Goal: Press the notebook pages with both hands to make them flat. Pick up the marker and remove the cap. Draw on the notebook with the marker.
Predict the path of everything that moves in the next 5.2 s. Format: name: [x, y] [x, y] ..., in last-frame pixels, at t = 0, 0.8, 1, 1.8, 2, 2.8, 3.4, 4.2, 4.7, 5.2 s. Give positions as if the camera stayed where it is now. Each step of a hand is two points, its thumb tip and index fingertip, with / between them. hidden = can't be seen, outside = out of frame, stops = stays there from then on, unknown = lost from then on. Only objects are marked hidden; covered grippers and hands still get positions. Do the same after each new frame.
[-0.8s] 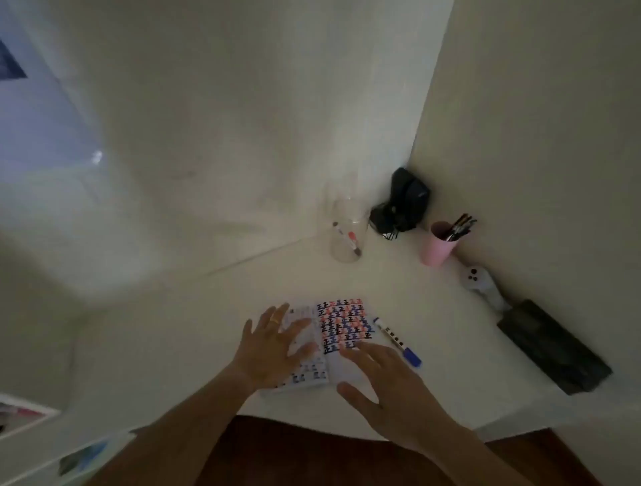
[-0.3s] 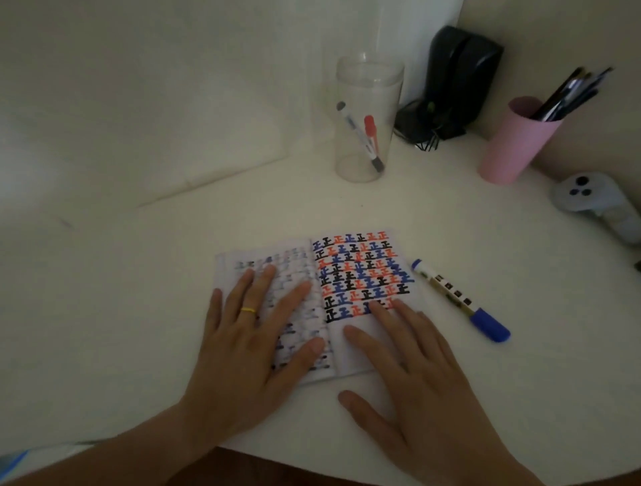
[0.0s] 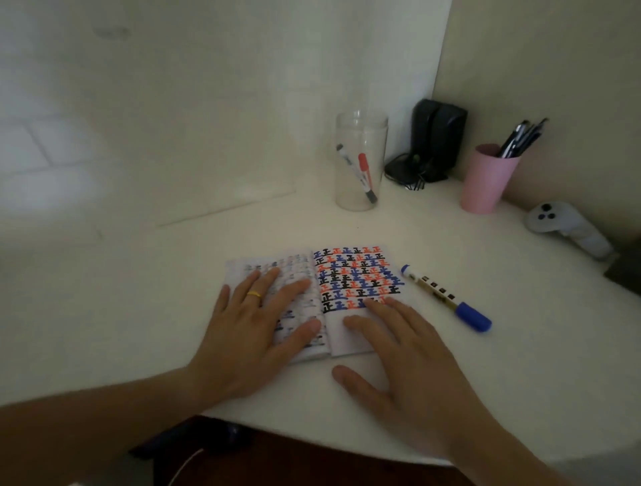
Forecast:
white marker with blue end: [441, 295] [441, 295] [441, 295] [393, 224] [392, 233] [387, 234] [440, 231] [444, 270] [446, 272] [449, 269]
blue marker cap: [474, 318] [474, 318] [458, 305] [399, 261] [360, 250] [365, 253] [343, 264] [345, 274] stops
left hand: [311, 323]/[303, 276] [326, 372]/[334, 336] [324, 340]/[332, 326] [355, 270]/[353, 260] [359, 264]/[356, 242] [368, 234]/[357, 269] [354, 270]/[349, 261] [355, 284]/[351, 265] stops
right hand: [340, 367]/[346, 320] [384, 342]/[403, 306] [422, 307]/[434, 276] [387, 218]/[372, 224] [387, 228]/[378, 235] [379, 222]/[371, 242] [405, 228]/[407, 235] [405, 282]/[405, 284] [408, 284]/[407, 288] [411, 279]/[411, 282]

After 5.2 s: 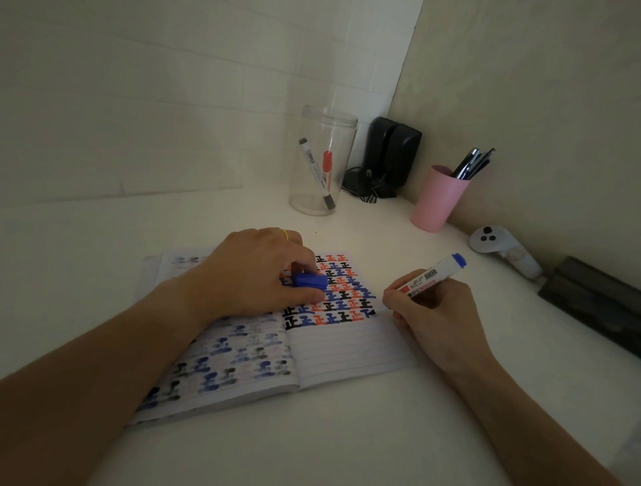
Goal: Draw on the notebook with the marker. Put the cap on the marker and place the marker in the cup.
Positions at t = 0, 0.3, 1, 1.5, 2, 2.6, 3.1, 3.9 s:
white marker with blue end: [425, 281] [420, 284] [426, 280] [400, 225] [382, 228] [365, 237] [362, 248] [353, 144]
blue marker cap: [311, 282] [310, 281] [310, 281] [310, 260] [304, 234] [314, 236] [317, 248] [378, 101]
left hand: [329, 294]/[318, 272] [328, 293]/[319, 271] [328, 294]/[318, 272] [328, 263]/[325, 250] [308, 243]/[309, 225] [313, 232]/[320, 236] [314, 239]/[316, 250] [289, 223]/[279, 217]
right hand: [387, 291]/[387, 294] [380, 296]/[379, 298] [386, 295]/[387, 298] [374, 216]/[371, 218] [367, 227]/[363, 223] [355, 237]/[343, 236] [350, 253]/[343, 242] [357, 138]/[384, 95]

